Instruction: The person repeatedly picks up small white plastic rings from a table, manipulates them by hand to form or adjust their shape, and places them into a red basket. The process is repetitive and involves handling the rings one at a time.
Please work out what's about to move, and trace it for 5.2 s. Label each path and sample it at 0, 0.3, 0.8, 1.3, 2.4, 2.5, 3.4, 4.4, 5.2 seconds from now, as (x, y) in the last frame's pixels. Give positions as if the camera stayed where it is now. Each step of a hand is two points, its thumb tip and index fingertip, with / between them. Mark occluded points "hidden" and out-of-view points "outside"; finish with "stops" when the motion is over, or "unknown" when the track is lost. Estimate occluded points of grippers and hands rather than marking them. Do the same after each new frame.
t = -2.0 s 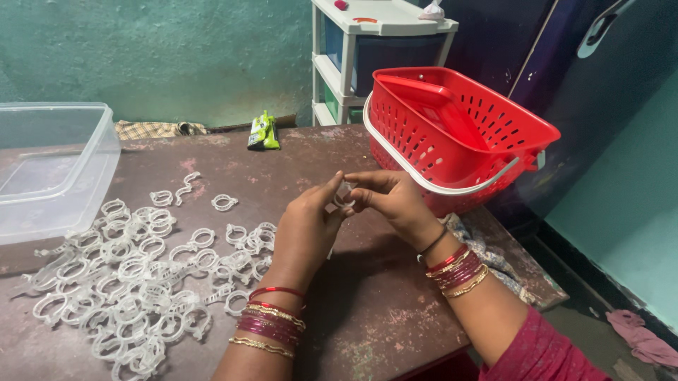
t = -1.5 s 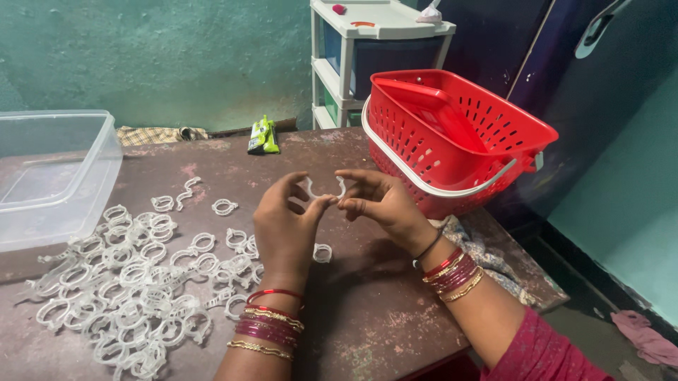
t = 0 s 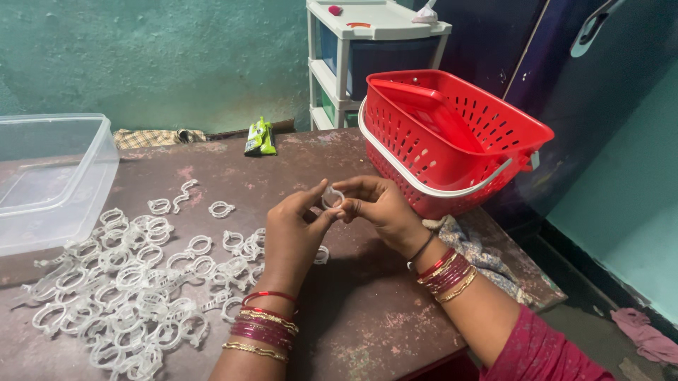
white plastic ring clip: (333, 198) (335, 200) (335, 198) (330, 196) (401, 146) (413, 143) (438, 130) (440, 128) hidden
left hand: (340, 212)/(326, 179) (342, 213)/(331, 182) (343, 211)/(331, 184) (333, 207)/(323, 180) (345, 253)/(342, 241) (342, 249)/(342, 240) (337, 242)/(347, 233) (342, 246)/(350, 235) (343, 246)/(351, 239)
right hand: (345, 203)/(334, 186) (347, 205)/(340, 192) (348, 201)/(339, 190) (345, 202)/(333, 189) (390, 158)/(403, 156) (400, 155)/(413, 154) (433, 138)/(440, 144) (446, 141)/(447, 137) (448, 145)/(450, 136)

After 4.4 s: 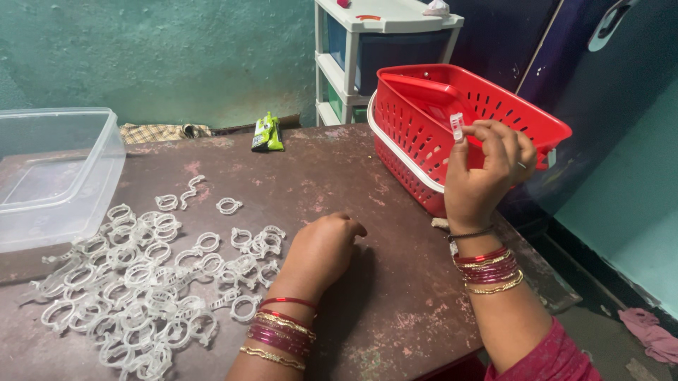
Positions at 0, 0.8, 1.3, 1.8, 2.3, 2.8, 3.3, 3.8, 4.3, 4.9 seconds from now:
white plastic ring clip: (329, 254) (329, 254) (329, 254) (329, 254) (329, 254) (329, 249) (338, 200) (347, 195) (345, 195) (351, 203)
left hand: (353, 245)/(360, 234) (353, 246)/(361, 238) (341, 211)/(352, 193) (319, 212)/(327, 189) (306, 207)/(316, 187) (307, 200)/(316, 183) (317, 197)/(321, 183) (334, 196)/(332, 184) (329, 193)/(326, 181) (331, 199)/(334, 184)
right hand: (461, 139)/(463, 135) (465, 143)/(467, 134) (374, 189)/(368, 181) (337, 241)/(323, 207) (336, 246)/(323, 219) (340, 250)/(332, 241) (349, 201)/(343, 199) (359, 190)/(344, 192) (353, 199)/(338, 186) (352, 209)/(343, 189)

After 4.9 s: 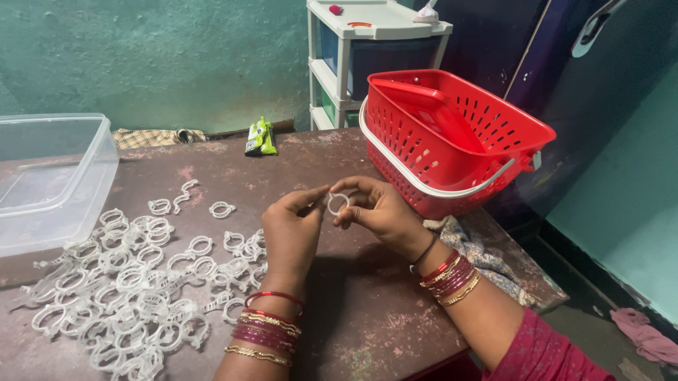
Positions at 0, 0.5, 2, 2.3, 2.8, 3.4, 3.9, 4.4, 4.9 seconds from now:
white plastic ring clip: (338, 204) (343, 204) (353, 192) (351, 194) (348, 201) (340, 195) (338, 187) (341, 192) (339, 196)
left hand: (321, 201)/(325, 186) (328, 200)/(327, 191) (337, 212)/(340, 197) (337, 210)/(338, 209) (338, 212)/(333, 216) (327, 201)/(326, 203) (329, 201)/(329, 185) (339, 205)/(334, 201) (339, 206)/(331, 201)
right hand: (342, 210)/(333, 191) (349, 211)/(338, 192) (358, 182)/(351, 179) (353, 186)/(347, 187) (349, 192)/(344, 195) (354, 188)/(337, 179) (349, 200)/(342, 173) (351, 199)/(338, 180) (348, 200)/(341, 187)

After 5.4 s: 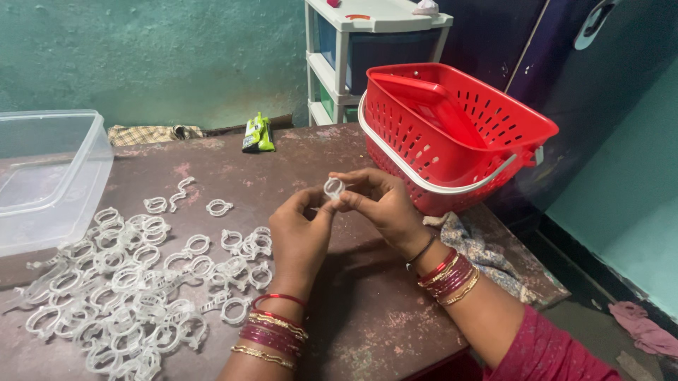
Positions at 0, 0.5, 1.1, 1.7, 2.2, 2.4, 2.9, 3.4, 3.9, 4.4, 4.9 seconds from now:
white plastic ring clip: (334, 188) (329, 201) (328, 198) (420, 139) hidden hidden hidden hidden hidden hidden hidden
white plastic ring clip: hidden hidden hidden hidden hidden hidden hidden hidden (325, 242) (341, 243) (346, 213)
white plastic ring clip: (218, 207) (218, 207) (218, 207) (218, 207) (218, 207) (218, 207) (228, 205) (344, 216) stops
white plastic ring clip: hidden hidden hidden hidden hidden hidden hidden hidden (320, 254) (346, 255) (354, 250)
left hand: (335, 200)/(325, 195) (324, 193)/(327, 191) (312, 192)/(316, 187) (302, 184)/(314, 192) (319, 208)/(320, 199) (302, 214)/(284, 184) (284, 224)/(239, 206) (351, 262)/(349, 227) (306, 231)/(306, 215) (295, 229)/(308, 215) (340, 209)/(337, 202)
right hand: (345, 197)/(338, 180) (335, 206)/(330, 194) (341, 203)/(334, 188) (409, 152)/(417, 146) (454, 135)/(453, 127) (443, 144)/(436, 132) (397, 164)/(388, 159) (356, 196)/(348, 185) (343, 252)/(330, 227) (348, 242)/(339, 231) (349, 204)/(343, 196)

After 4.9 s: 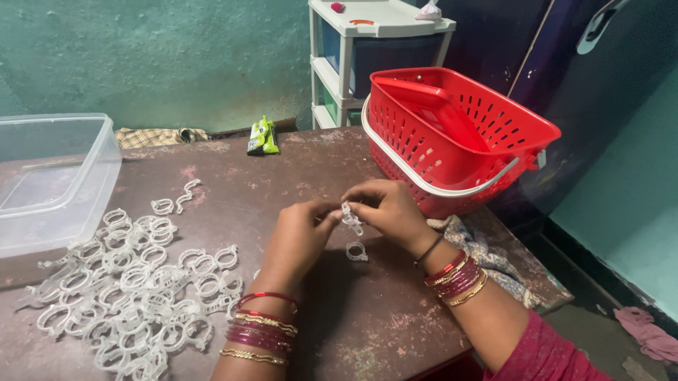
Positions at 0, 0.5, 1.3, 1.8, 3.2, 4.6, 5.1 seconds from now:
white plastic ring clip: (349, 215) (335, 205) (327, 202) (330, 200) (335, 201) (332, 206) (338, 200)
left hand: (343, 211)/(340, 204) (342, 211)/(328, 185) (329, 199)/(326, 193) (332, 196)/(333, 188) (325, 213)/(335, 182) (347, 212)/(333, 192) (332, 205)/(328, 198)
right hand: (351, 206)/(346, 198) (349, 210)/(334, 187) (341, 213)/(335, 207) (349, 207)/(343, 204) (346, 210)/(344, 193) (348, 208)/(342, 200) (353, 198)/(347, 192)

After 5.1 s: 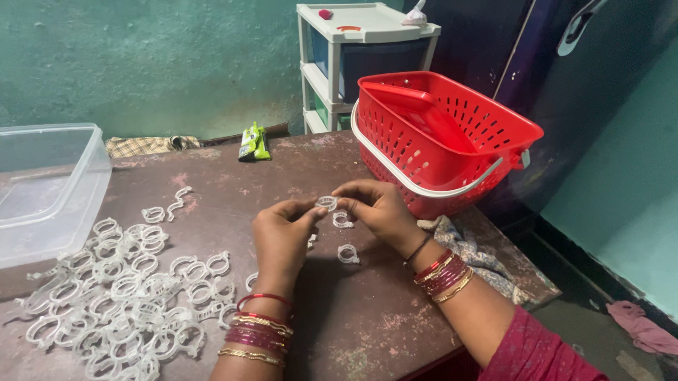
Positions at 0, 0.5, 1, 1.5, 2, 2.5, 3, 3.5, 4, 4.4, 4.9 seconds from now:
white plastic ring clip: (326, 203) (328, 202) (331, 197) (422, 133) hidden hidden hidden hidden hidden hidden hidden
white plastic ring clip: (311, 239) (311, 239) (308, 234) (305, 229) (316, 222) (326, 203) (328, 203) (329, 206) (334, 209) (325, 200) (323, 195)
left hand: (321, 208)/(317, 201) (304, 198)/(310, 207) (318, 198)/(321, 191) (308, 218)/(305, 218) (312, 227)/(315, 225) (322, 219)/(320, 198) (329, 213)/(320, 188) (332, 213)/(322, 192) (347, 223)/(333, 191) (328, 209)/(313, 179) (317, 205)/(302, 181)
right hand: (341, 201)/(335, 195) (341, 201)/(338, 197) (346, 191)/(344, 189) (426, 144)/(434, 139) (403, 165)/(395, 152) (336, 202)/(329, 194) (339, 202)/(331, 195) (340, 206)/(330, 196) (344, 204)/(339, 199) (342, 197)/(337, 184) (344, 196)/(340, 179)

